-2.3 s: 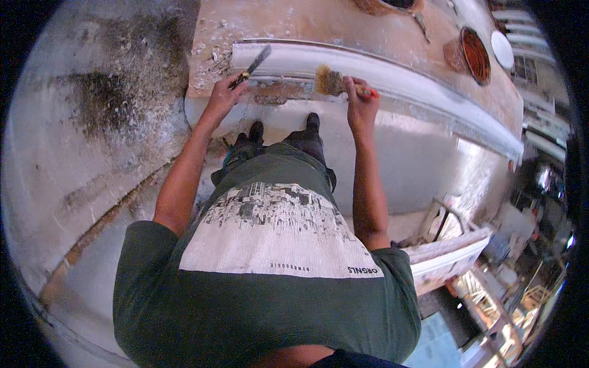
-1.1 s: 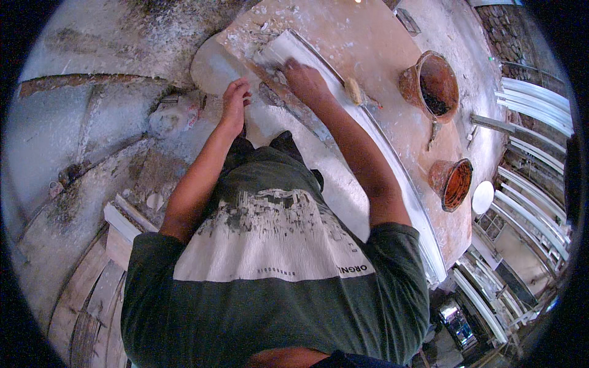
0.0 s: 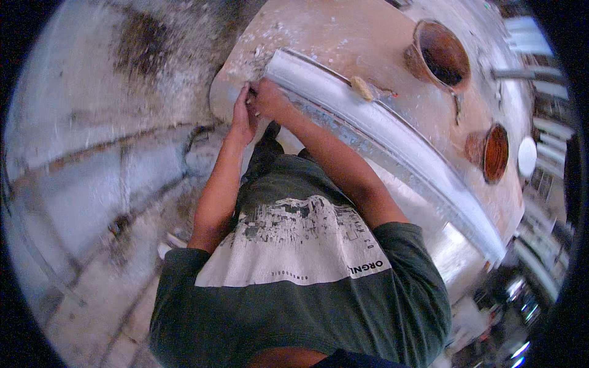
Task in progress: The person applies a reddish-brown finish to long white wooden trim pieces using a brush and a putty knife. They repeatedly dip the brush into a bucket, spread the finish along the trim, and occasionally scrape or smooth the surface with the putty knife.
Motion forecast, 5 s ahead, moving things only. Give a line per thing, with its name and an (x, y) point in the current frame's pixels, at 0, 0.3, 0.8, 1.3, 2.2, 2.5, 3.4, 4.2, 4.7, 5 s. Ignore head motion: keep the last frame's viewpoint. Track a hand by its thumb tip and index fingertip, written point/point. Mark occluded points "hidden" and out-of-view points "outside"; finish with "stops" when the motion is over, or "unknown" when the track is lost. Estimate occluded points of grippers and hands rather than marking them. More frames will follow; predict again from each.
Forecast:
paintbrush with orange-tipped handle: (371, 90) (369, 91) (266, 86) (333, 89) (445, 201) (415, 200) (378, 171) (408, 188) (424, 202) (427, 210)
putty knife with black and yellow handle: (254, 85) (232, 71) (239, 50) (269, 59) (342, 115) (388, 145) (326, 106) (411, 160) (424, 173) (419, 170)
left hand: (251, 87)/(259, 86) (237, 69)/(247, 68) (242, 55)/(241, 51) (269, 63)/(271, 58) (329, 118)/(335, 110) (374, 146)/(380, 136) (318, 113)/(324, 102) (400, 161)/(403, 154) (417, 177)/(416, 164) (412, 176)/(416, 169)
right hand: (257, 93)/(262, 87) (376, 81)/(390, 94) (278, 92)/(277, 84) (343, 94)/(344, 85) (441, 197)/(442, 196) (413, 196)/(415, 196) (378, 169)/(378, 167) (411, 188)/(410, 188) (426, 201)/(424, 200) (429, 211)/(426, 210)

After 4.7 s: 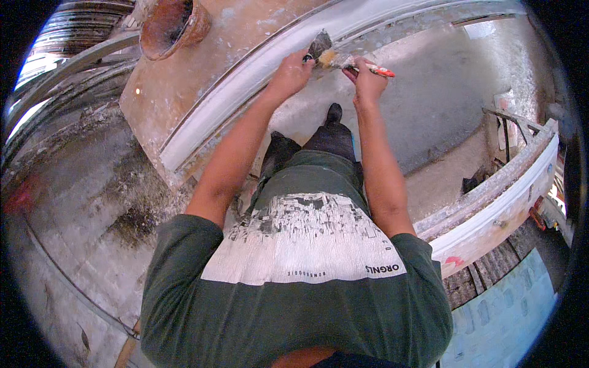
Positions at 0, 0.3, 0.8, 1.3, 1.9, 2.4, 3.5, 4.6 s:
paintbrush with orange-tipped handle: (352, 65) (371, 63) (371, 72) (290, 110) (284, 105) (327, 87) (358, 43) (440, 38)
putty knife with black and yellow handle: (316, 49) (301, 59) (218, 124) (240, 108) (254, 95) (299, 57) (301, 28) (355, 33)
left hand: (311, 63)/(303, 55) (302, 72)/(301, 61) (218, 135)/(217, 123) (234, 124)/(233, 110) (246, 112)/(245, 102) (293, 70)/(291, 65) (302, 43)/(297, 38) (355, 42)/(348, 33)
right hand: (357, 59)/(359, 59) (380, 59)/(380, 61) (378, 69)/(380, 69) (292, 104)/(296, 102) (282, 100)/(287, 98) (317, 82)/(320, 81) (364, 47)/(361, 42) (440, 37)/(441, 36)

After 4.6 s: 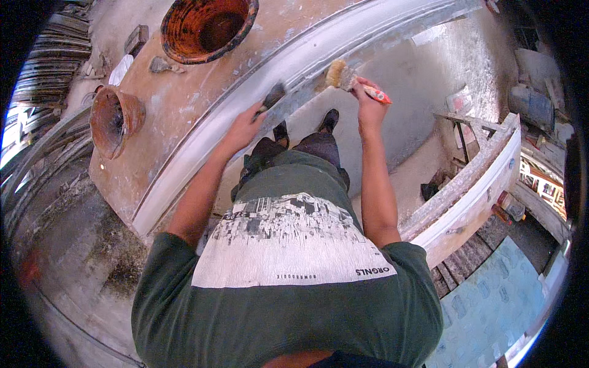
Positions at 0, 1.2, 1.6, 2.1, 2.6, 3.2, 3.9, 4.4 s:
paintbrush with orange-tipped handle: (357, 84) (368, 76) (354, 86) (403, 45) (383, 78) (356, 74) (372, 68) (379, 61)
putty knife with black and yellow handle: (269, 100) (281, 72) (319, 45) (273, 101) (268, 96) (296, 76) (323, 52) (345, 43)
left hand: (267, 113)/(263, 101) (282, 73)/(284, 76) (313, 51)/(314, 55) (269, 110)/(268, 105) (265, 109)/(262, 102) (290, 92)/(284, 85) (315, 69)/(309, 64) (339, 54)/(331, 49)
right hand: (356, 83)/(358, 80) (368, 75)/(368, 74) (351, 88)/(351, 83) (402, 43)/(401, 41) (381, 75)/(382, 74) (358, 70)/(358, 69) (374, 66)/(375, 67) (382, 57)/(382, 57)

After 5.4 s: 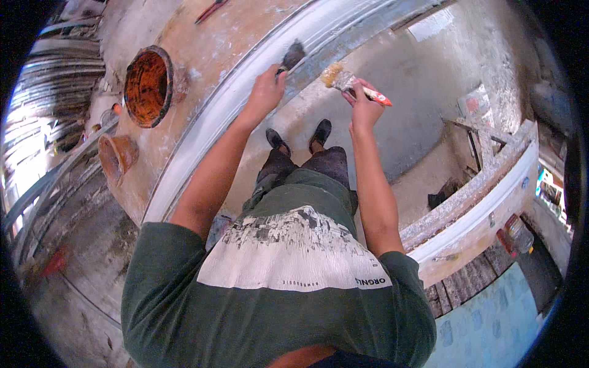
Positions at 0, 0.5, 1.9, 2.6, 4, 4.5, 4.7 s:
paintbrush with orange-tipped handle: (354, 86) (329, 82) (303, 107) (336, 75) (236, 76) (279, 81) (323, 66)
putty knife with black and yellow handle: (289, 60) (255, 82) (226, 93) (285, 32) (168, 177) (220, 94) (226, 89)
left hand: (295, 66)/(292, 61) (253, 99)/(252, 89) (218, 107)/(221, 97) (272, 47)/(273, 39) (166, 188)/(168, 180) (218, 107)/(217, 98) (224, 104)/(223, 96)
right hand: (359, 82)/(361, 81) (330, 84)/(332, 80) (302, 109)/(309, 105) (333, 78)/(334, 76) (236, 78)/(236, 76) (277, 82)/(280, 77) (321, 67)/(326, 62)

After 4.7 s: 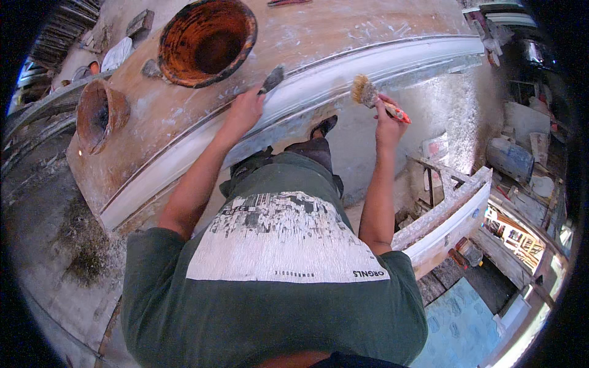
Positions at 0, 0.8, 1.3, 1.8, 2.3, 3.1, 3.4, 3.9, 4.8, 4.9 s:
paintbrush with orange-tipped handle: (378, 99) (428, 87) (406, 81) (443, 42) (460, 61) (464, 72) (463, 66) (454, 65) (452, 44) (462, 42)
putty knife with black and yellow handle: (270, 83) (357, 44) (382, 39) (360, 45) (393, 40) (369, 53) (434, 44) (375, 54) (428, 44) (442, 42)
left hand: (264, 97)/(261, 89) (352, 51)/(344, 45) (381, 45)/(376, 39) (359, 49)/(352, 50) (393, 46)/(384, 41) (365, 59)/(369, 51) (427, 47)/(429, 45) (369, 64)/(375, 55) (424, 47)/(424, 43) (439, 44)/(439, 41)
right hand: (378, 100)/(380, 97) (430, 86)/(429, 84) (408, 87)/(407, 82) (443, 42)/(440, 39) (459, 63)/(459, 61) (463, 72)/(463, 71) (464, 67)/(464, 66) (455, 67)/(455, 65) (455, 47)/(452, 44) (464, 44)/(462, 41)

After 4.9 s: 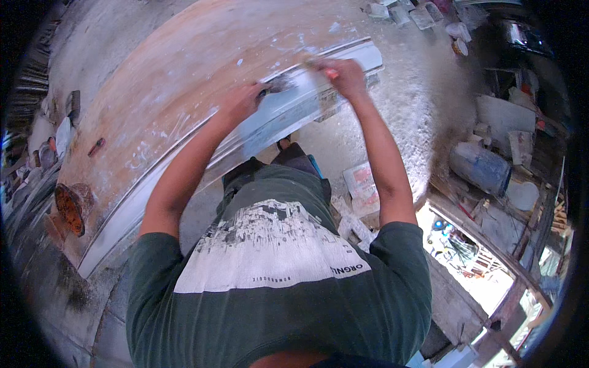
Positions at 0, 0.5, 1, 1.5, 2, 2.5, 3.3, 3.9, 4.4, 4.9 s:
paintbrush with orange-tipped handle: (319, 67) (391, 84) (318, 74) (376, 39) (162, 204) (164, 195) (183, 216) (174, 246) (179, 244) (171, 232)
putty knife with black and yellow handle: (272, 88) (319, 64) (236, 88) (183, 159) (123, 201) (116, 237) (118, 247) (112, 248) (140, 216) (143, 208)
left hand: (262, 96)/(267, 88) (309, 69)/(313, 63) (234, 103)/(230, 97) (188, 174)/(184, 167) (127, 213)/(126, 205) (122, 248)/(120, 242) (117, 254)/(115, 247) (112, 254)/(111, 247) (136, 223)/(135, 213) (144, 219)/(143, 207)
right hand: (324, 71)/(320, 65) (387, 86)/(388, 84) (317, 78)/(315, 71) (370, 41)/(372, 38) (171, 204)/(167, 201) (165, 199)/(162, 196) (180, 217)/(184, 212) (172, 247)/(176, 244) (176, 245)/(181, 241) (170, 234)/(173, 229)

